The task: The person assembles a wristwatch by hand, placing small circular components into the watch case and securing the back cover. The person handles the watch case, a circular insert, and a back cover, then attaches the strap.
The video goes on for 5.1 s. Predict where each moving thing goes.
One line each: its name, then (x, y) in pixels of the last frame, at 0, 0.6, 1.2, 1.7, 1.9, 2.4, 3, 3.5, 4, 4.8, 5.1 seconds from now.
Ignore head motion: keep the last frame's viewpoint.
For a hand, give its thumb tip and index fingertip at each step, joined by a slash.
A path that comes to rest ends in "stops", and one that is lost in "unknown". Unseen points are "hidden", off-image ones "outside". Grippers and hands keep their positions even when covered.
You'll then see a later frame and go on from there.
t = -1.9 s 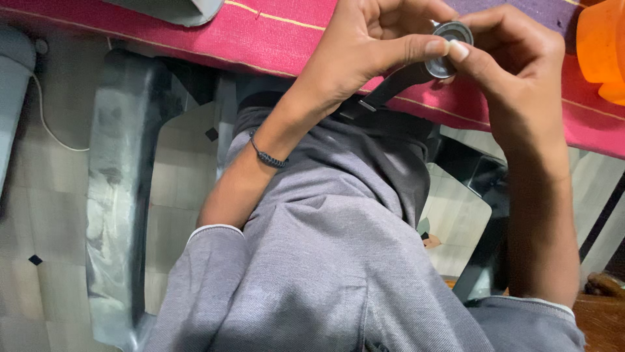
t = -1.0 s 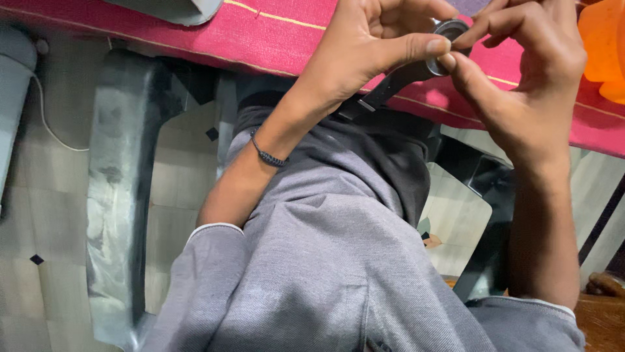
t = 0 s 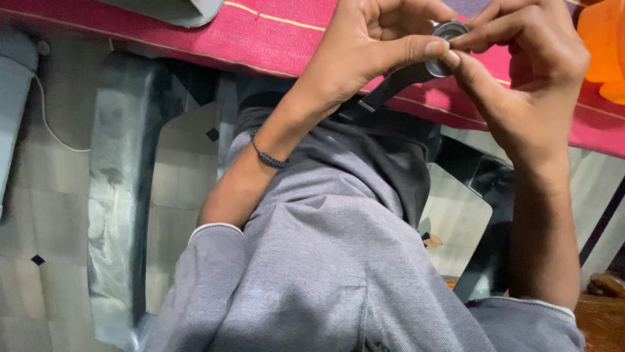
left hand: (436, 46)/(448, 18) (443, 54)/(457, 30) (442, 55)/(456, 26) (436, 44)/(449, 18) (435, 44)/(447, 18) (438, 47)/(453, 20) (439, 48)/(451, 24) (436, 48)/(447, 19) (436, 45)/(446, 17) stops
right hand: (458, 69)/(472, 58) (451, 52)/(455, 36) (449, 55)/(461, 36) (456, 49)/(453, 32) (454, 48)/(452, 29) (450, 50)/(453, 28) (451, 50)/(455, 33) (446, 52)/(456, 28) (445, 54)/(467, 19) (446, 64)/(469, 46) (456, 74)/(471, 56)

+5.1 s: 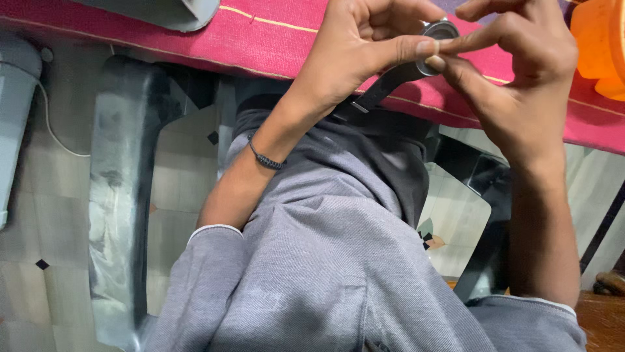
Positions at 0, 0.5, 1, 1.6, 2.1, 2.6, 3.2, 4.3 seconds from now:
left hand: (426, 44)/(437, 17) (421, 34)/(430, 7) (423, 31)/(433, 18) (424, 31)/(428, 14) (430, 34)/(432, 20) (430, 29)/(434, 19) (420, 40)/(415, 32) (429, 40)/(447, 2)
right hand: (449, 76)/(463, 58) (459, 86)/(452, 66) (449, 90)/(459, 68) (435, 82)/(460, 56) (454, 68)/(460, 55) (459, 66)/(464, 56) (477, 61)/(477, 56) (450, 42)/(451, 28)

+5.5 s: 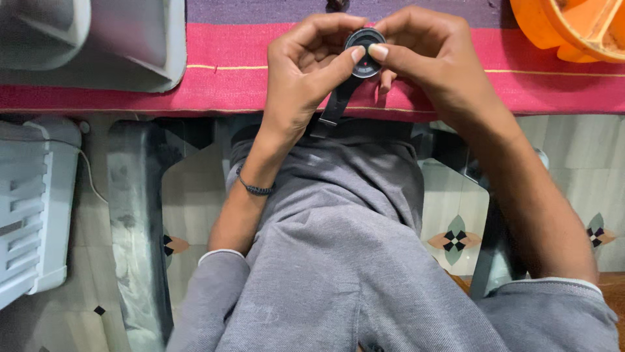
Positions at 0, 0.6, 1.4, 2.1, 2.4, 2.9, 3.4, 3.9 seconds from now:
wristwatch with black strap: (365, 54) (365, 51) (367, 53) (360, 56) (359, 60) (367, 61) (365, 58) (347, 50)
left hand: (356, 51)/(358, 20) (356, 51)/(359, 23) (357, 60)/(356, 33) (343, 63)/(340, 39) (344, 68)/(334, 38) (354, 72)/(342, 52) (349, 51)/(348, 59) (326, 49)/(324, 40)
right hand: (377, 49)/(371, 39) (380, 61)/(387, 34) (413, 56)/(410, 47) (427, 34)/(422, 35) (415, 46)/(406, 46) (410, 56)/(401, 54) (389, 52)/(389, 59) (440, 32)/(454, 61)

